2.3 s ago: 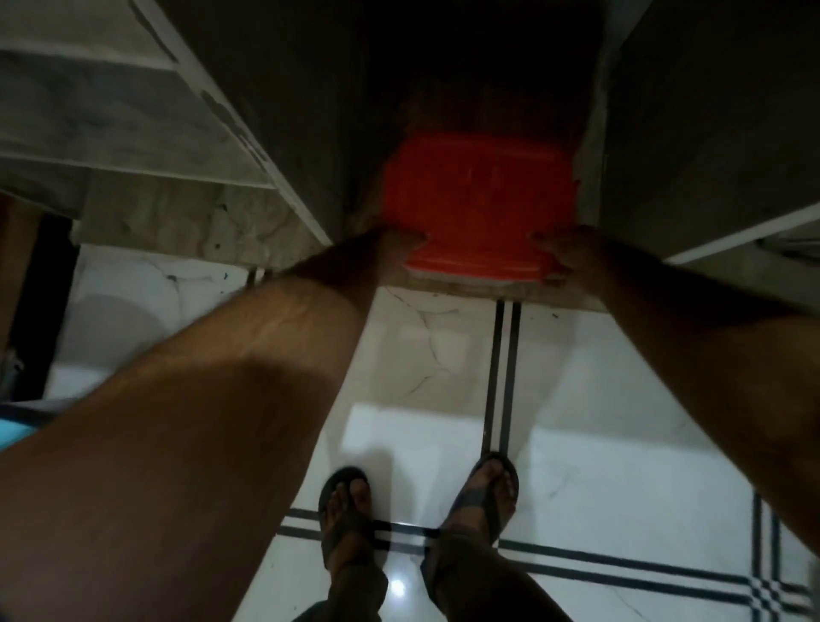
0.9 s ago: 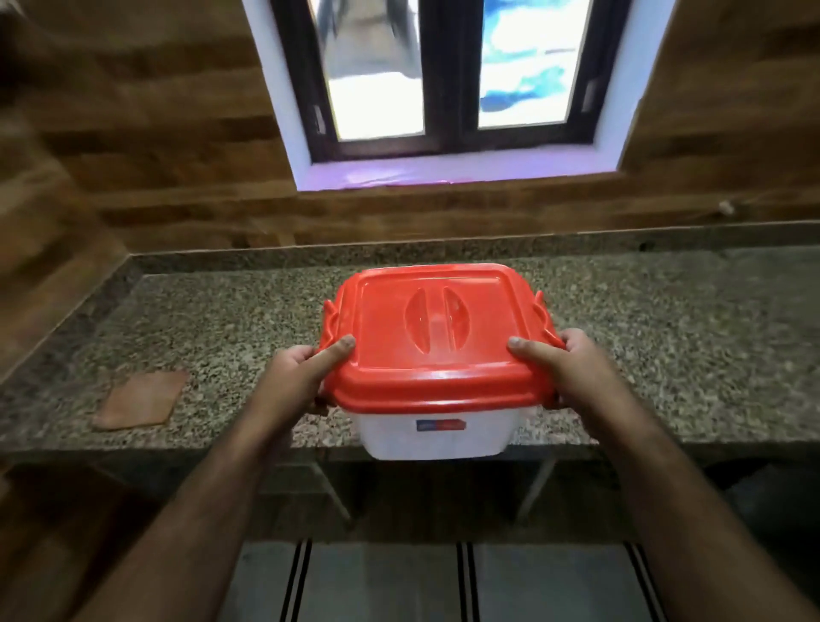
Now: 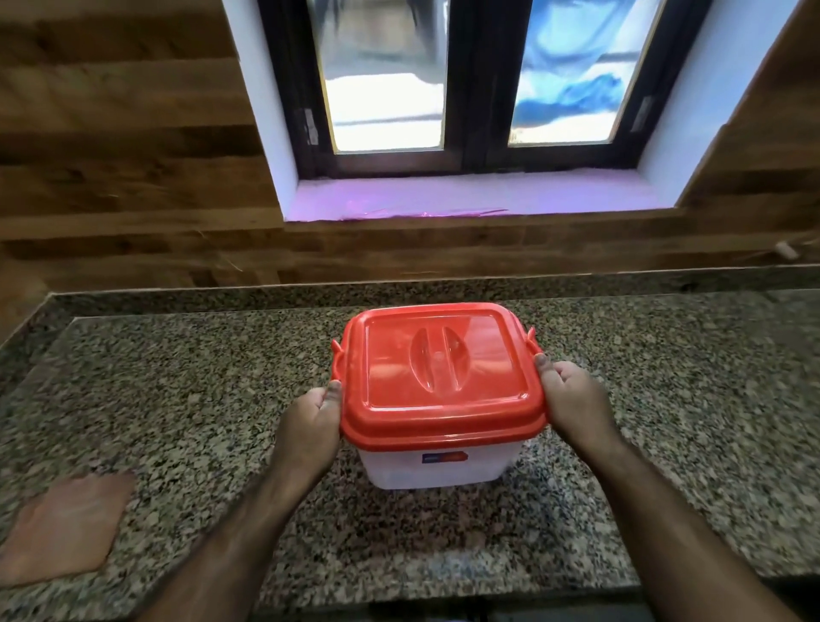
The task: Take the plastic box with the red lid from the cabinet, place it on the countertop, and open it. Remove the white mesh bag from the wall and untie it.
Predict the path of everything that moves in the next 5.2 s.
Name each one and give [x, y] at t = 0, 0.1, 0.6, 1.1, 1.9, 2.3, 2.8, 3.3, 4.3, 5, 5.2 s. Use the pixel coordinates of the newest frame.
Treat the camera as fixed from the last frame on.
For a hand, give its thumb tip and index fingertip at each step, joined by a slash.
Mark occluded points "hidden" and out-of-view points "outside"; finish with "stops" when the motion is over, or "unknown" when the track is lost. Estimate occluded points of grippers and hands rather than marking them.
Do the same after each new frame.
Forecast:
clear plastic box: [438, 451] [442, 454] [446, 452] [446, 452] [442, 384] [440, 382] [441, 383] [447, 395] stops
red plastic lid: [438, 372] [441, 370] [449, 364] [458, 346] [623, 224] [604, 346] [603, 367] [576, 419] stops
left hand: [334, 377]/[350, 408] [324, 381]/[350, 408] [321, 381]/[339, 382] [319, 355]/[361, 386] [523, 437]/[467, 436] [527, 434]/[463, 438] [538, 431]/[478, 433] [297, 278]/[295, 276] unknown
right hand: [542, 354]/[537, 389] [557, 356]/[538, 386] [536, 335]/[534, 363] [511, 334]/[534, 321] [620, 273]/[672, 247] [598, 376]/[594, 374] [585, 430]/[577, 414] [371, 252]/[365, 223] outside outside outside

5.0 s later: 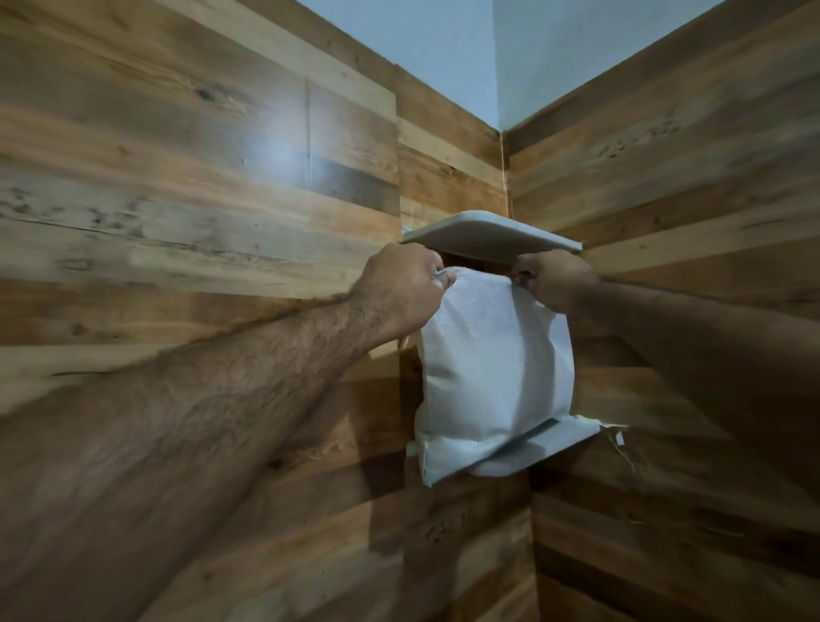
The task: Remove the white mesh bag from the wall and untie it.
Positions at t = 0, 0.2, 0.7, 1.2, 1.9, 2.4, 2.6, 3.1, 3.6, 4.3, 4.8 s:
white mesh bag: [493, 369] [515, 350] hidden hidden hidden hidden hidden hidden hidden hidden hidden
left hand: [455, 265]/[442, 288] [467, 235]/[446, 269] unknown
right hand: [521, 278]/[509, 281] [560, 249]/[547, 257] outside unknown

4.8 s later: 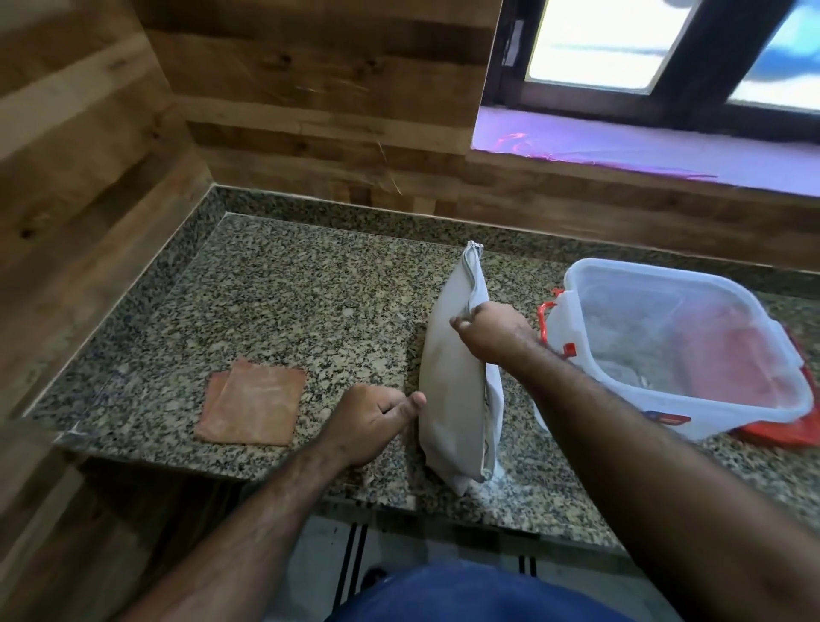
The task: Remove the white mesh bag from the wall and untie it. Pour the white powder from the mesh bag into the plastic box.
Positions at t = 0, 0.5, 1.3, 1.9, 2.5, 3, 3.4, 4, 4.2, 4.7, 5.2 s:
white mesh bag: [461, 378] [467, 337] [522, 161] [629, 173] [649, 208] [663, 232] [669, 235] [698, 240] [711, 238] [674, 242] [640, 251]
left hand: [420, 390]/[395, 428] [355, 262]/[367, 279] [324, 56]/[348, 104] outside outside/[628, 9] [699, 8]/[664, 55] [751, 13]/[679, 48] [740, 32]/[711, 45] [754, 32]/[725, 39] [797, 29]/[723, 73] [511, 205]/[488, 260]
right hand: [453, 315]/[472, 335] [441, 264]/[491, 287] [635, 52]/[670, 104] [743, 135]/[696, 174] [695, 219]/[688, 229] [692, 268]/[687, 264] [702, 282]/[690, 273] [760, 293]/[792, 317] outside [810, 133]/[799, 156] [817, 154]/[788, 183]

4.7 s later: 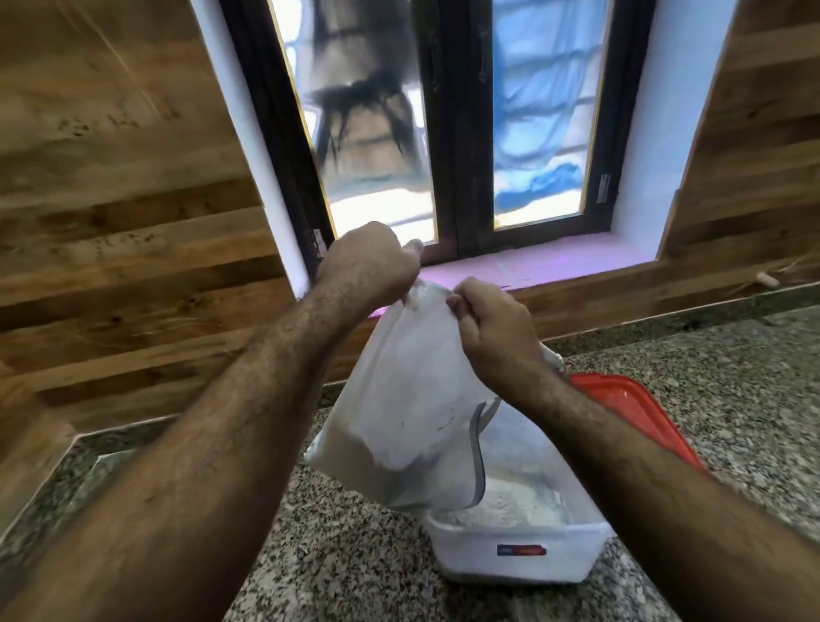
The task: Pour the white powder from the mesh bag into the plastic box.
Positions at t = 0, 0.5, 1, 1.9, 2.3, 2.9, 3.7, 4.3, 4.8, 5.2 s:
white mesh bag: [413, 398] [413, 400] [425, 401] [470, 408] [486, 416] [506, 408] [506, 416] [519, 428] [513, 441] [504, 420]
left hand: [413, 239]/[390, 271] [304, 394]/[313, 442] [312, 432]/[329, 438] [328, 376]/[339, 392] [346, 357]/[351, 379] [380, 317]/[371, 369] [375, 314]/[395, 365] [494, 392]/[433, 327] [496, 386]/[437, 381] [493, 351]/[436, 366]
right hand: [456, 296]/[457, 313] [478, 301]/[475, 324] [495, 310]/[488, 329] [580, 344]/[564, 356] [591, 359]/[574, 369] [609, 375]/[608, 346] [537, 400]/[528, 361] [524, 373]/[532, 366] [535, 379]/[530, 371] [537, 397]/[549, 319]

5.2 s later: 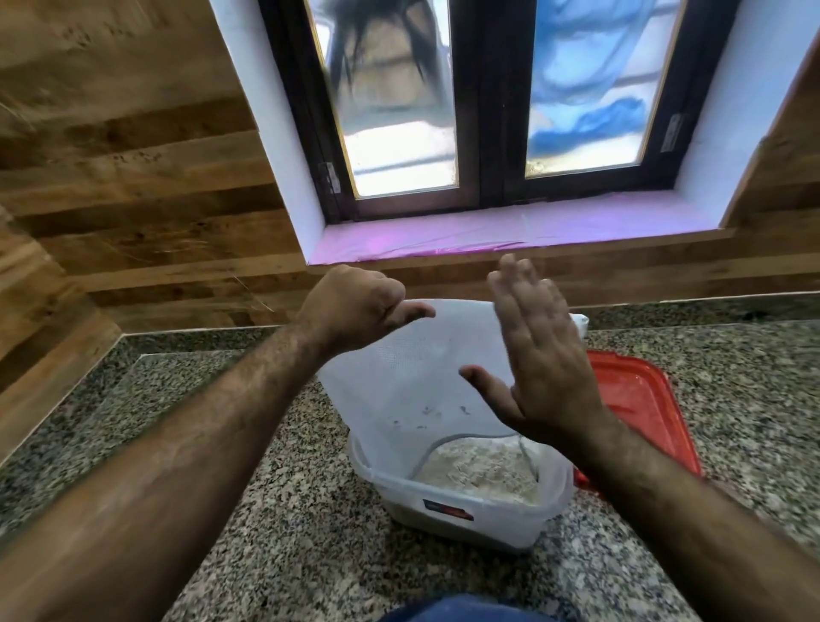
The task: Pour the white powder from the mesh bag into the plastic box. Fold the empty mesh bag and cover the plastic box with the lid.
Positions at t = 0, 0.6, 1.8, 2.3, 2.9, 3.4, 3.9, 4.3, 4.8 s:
white mesh bag: [433, 378] [428, 365] [420, 360] [394, 342] [380, 329] [318, 342] [251, 426] [274, 483] [267, 476]
left hand: [432, 303]/[374, 312] [420, 270]/[372, 297] [394, 259]/[351, 293] [284, 270]/[271, 324] [303, 282]/[299, 311] [230, 323]/[263, 327] [201, 399]/[211, 411] [235, 479]/[225, 442] [256, 485]/[277, 407]
right hand: [464, 359]/[497, 275] [442, 432]/[448, 336] [468, 328]/[531, 245] [501, 271]/[507, 311] [468, 184]/[472, 232] [380, 283]/[381, 295] [289, 376]/[297, 351] [310, 443]/[335, 412] [236, 574]/[264, 462]

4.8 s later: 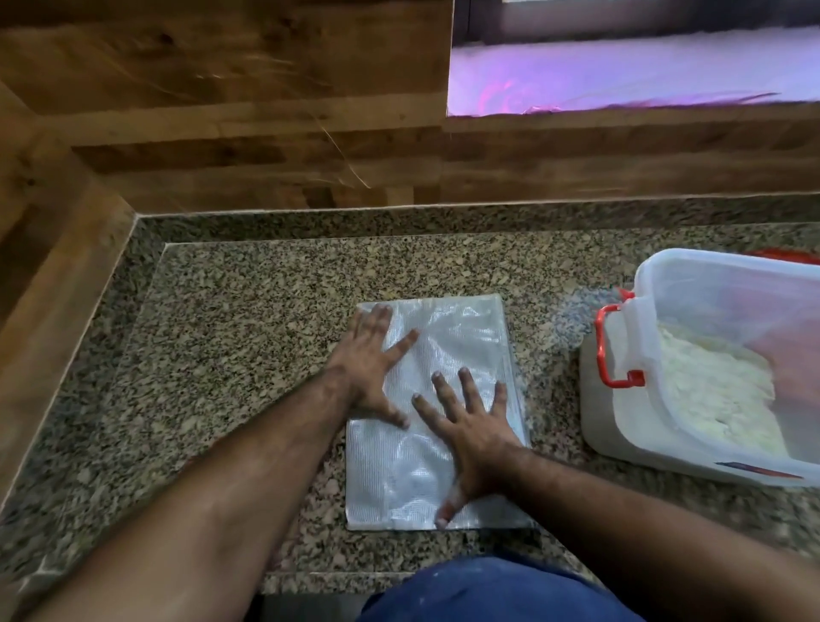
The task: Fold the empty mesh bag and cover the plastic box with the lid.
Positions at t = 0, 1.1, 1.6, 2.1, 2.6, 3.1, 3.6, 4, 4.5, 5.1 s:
clear plastic box: [711, 372] [711, 372] [791, 387] outside hidden hidden hidden outside outside outside
red plastic lid: [788, 276] [788, 276] outside [810, 308] outside [667, 300] [649, 344] [655, 347] [669, 349] [683, 355]
left hand: [415, 418]/[412, 323] [725, 388]/[707, 358] outside/[744, 416] outside/[766, 440] outside [751, 282]/[726, 283] [728, 318]/[618, 344] [749, 325]/[670, 340] [739, 311]/[663, 350] outside/[717, 336]
right hand: [437, 522]/[419, 392] [743, 317]/[746, 263] outside outside outside outside outside outside outside outside

